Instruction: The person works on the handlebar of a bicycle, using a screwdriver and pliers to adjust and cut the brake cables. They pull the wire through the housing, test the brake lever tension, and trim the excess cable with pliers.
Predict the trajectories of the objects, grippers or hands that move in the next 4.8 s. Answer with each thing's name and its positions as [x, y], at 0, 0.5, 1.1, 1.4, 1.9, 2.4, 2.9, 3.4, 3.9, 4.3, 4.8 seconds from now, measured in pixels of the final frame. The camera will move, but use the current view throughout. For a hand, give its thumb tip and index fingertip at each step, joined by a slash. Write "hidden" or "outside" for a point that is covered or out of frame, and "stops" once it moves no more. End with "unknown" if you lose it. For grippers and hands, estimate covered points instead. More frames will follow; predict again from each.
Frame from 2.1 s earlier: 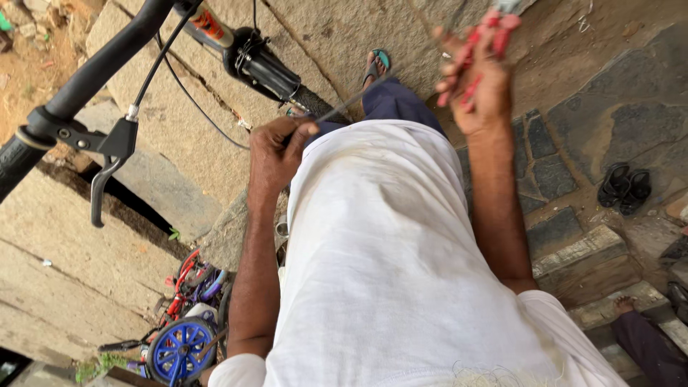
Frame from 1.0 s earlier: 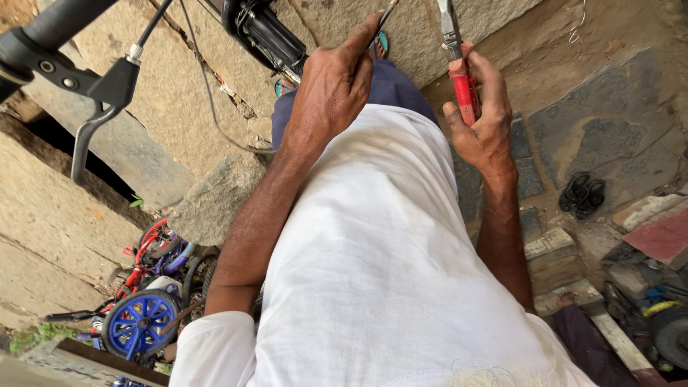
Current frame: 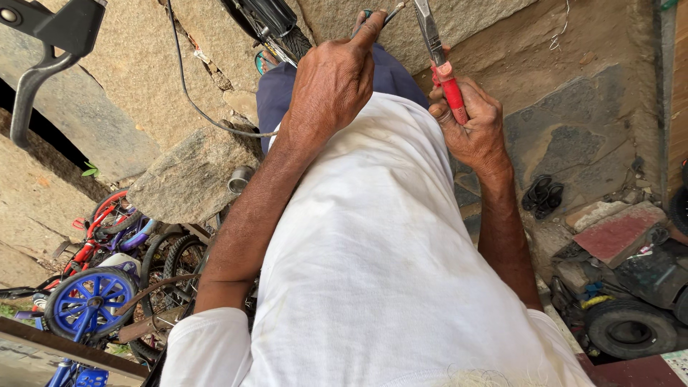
red-handled pliers: [441, 62] [427, 75] [422, 81] [422, 73] [396, 51] outside outside outside outside outside outside
black brake cable: [237, 132] [240, 126] [248, 126] [230, 110] [215, 104] [334, 4] [334, 2] outside [327, 3] outside outside
left hand: [370, 49]/[380, 9] [384, 29]/[375, 31] [379, 47]/[376, 51] [382, 34]/[378, 33] [336, 13]/[329, 20] outside outside outside outside outside outside
right hand: [426, 106]/[437, 91] [412, 119]/[437, 70] [423, 115]/[428, 75] [412, 119]/[418, 81] [400, 88]/[400, 56] outside outside outside outside outside outside

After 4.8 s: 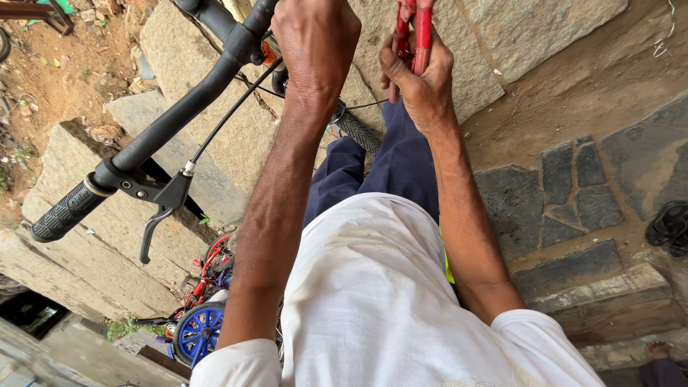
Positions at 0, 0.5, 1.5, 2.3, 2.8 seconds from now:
red-handled pliers: [414, 22] [402, 16] [382, 11] outside outside
black brake cable: [365, 104] [370, 104] [366, 106] [356, 101] [299, 79]
cream bicycle with black handlebar: [243, 45] [243, 45] [243, 45] [242, 46] [221, 30]
left hand: outside/[330, 6] outside outside/[330, 4] outside outside
right hand: [380, 53]/[388, 33] [368, 41]/[377, 24] outside/[370, 2] outside outside

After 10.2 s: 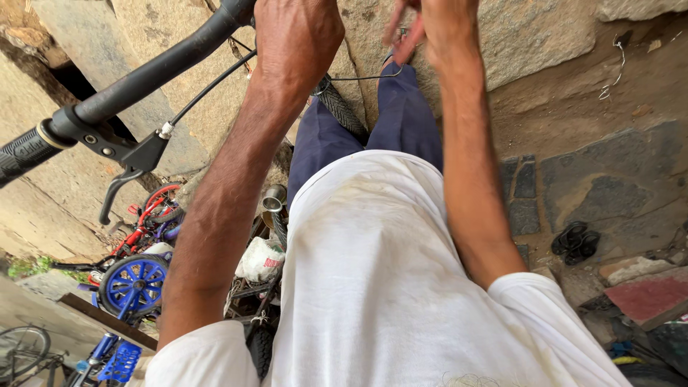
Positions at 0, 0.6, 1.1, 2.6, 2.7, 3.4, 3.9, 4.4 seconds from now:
red-handled pliers: [406, 27] [412, 86] [386, 40] [377, 25] [378, 27] [371, 29] [374, 24] [376, 32]
black brake cable: [363, 77] [330, 93] [342, 78] [359, 55] [360, 57] [349, 64] [356, 56] [358, 56]
cream bicycle with black handlebar: [237, 11] [242, 2] [238, 18] [251, 4] stops
left hand: outside/[319, 7] [312, 6]/outside outside/[329, 2] outside outside [392, 1]/outside outside [389, 1]/outside
right hand: outside/[410, 6] [382, 116]/[396, 90] [386, 80]/[380, 47] [367, 58]/[375, 51] [369, 53]/[383, 46] [357, 51]/[363, 39] [365, 45]/[376, 26] [365, 46]/[375, 26]

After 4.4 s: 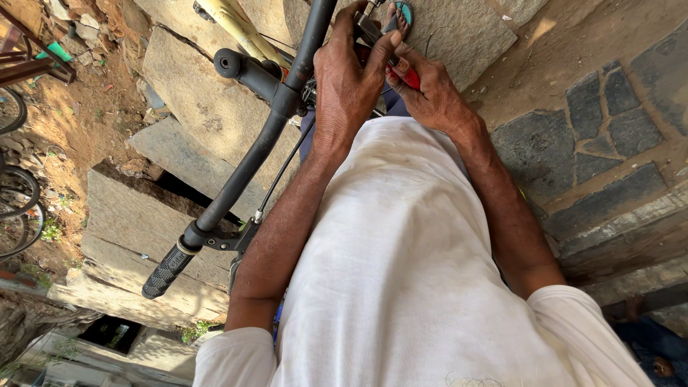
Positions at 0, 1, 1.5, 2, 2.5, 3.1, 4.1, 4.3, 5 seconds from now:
red-handled pliers: [391, 56] [390, 75] [372, 98] [405, 60] [383, 63] [374, 75] [382, 58] [380, 51] [356, 84]
black brake cable: [385, 92] [382, 104] [343, 58] [376, 33] [344, 26] [352, 108] [336, 28] [333, 10] [339, 121]
cream bicycle with black handlebar: [286, 100] [276, 111] [242, 120] [290, 76] [267, 101] [256, 125] [277, 90] [261, 94] [237, 130]
left hand: [394, 36]/[367, 2] [392, 55]/[365, 53] [363, 79]/[340, 80] [395, 56]/[383, 35] [373, 44]/[358, 46] [352, 65]/[342, 62] [363, 40]/[348, 20] [364, 21]/[352, 20] [331, 49]/[327, 56]
right hand: [386, 75]/[388, 50] [388, 98]/[392, 90] [370, 120]/[378, 114] [400, 94]/[405, 86] [392, 88]/[396, 77] [376, 99]/[381, 89] [372, 109]/[385, 91] [384, 93]/[390, 58] [373, 138]/[377, 112]

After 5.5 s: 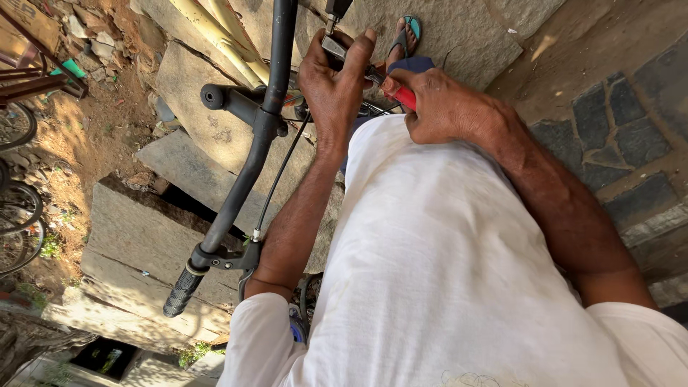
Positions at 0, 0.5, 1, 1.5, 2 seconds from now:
red-handled pliers: [378, 77] [375, 83] [366, 77] [452, 69] [449, 91]
black brake cable: [371, 105] [376, 97] [364, 100] [409, 91] [406, 117]
cream bicycle with black handlebar: [268, 121] [266, 124] [262, 117] [243, 120] [239, 133]
left hand: [365, 38]/[352, 34] [361, 41]/[355, 52] [353, 30]/[344, 38] [303, 54]/[288, 29] [296, 54]/[298, 49]
right hand: [413, 116]/[396, 80] [413, 120]/[392, 89] [383, 115]/[373, 72] [459, 100]/[454, 70] [454, 123]/[453, 97]

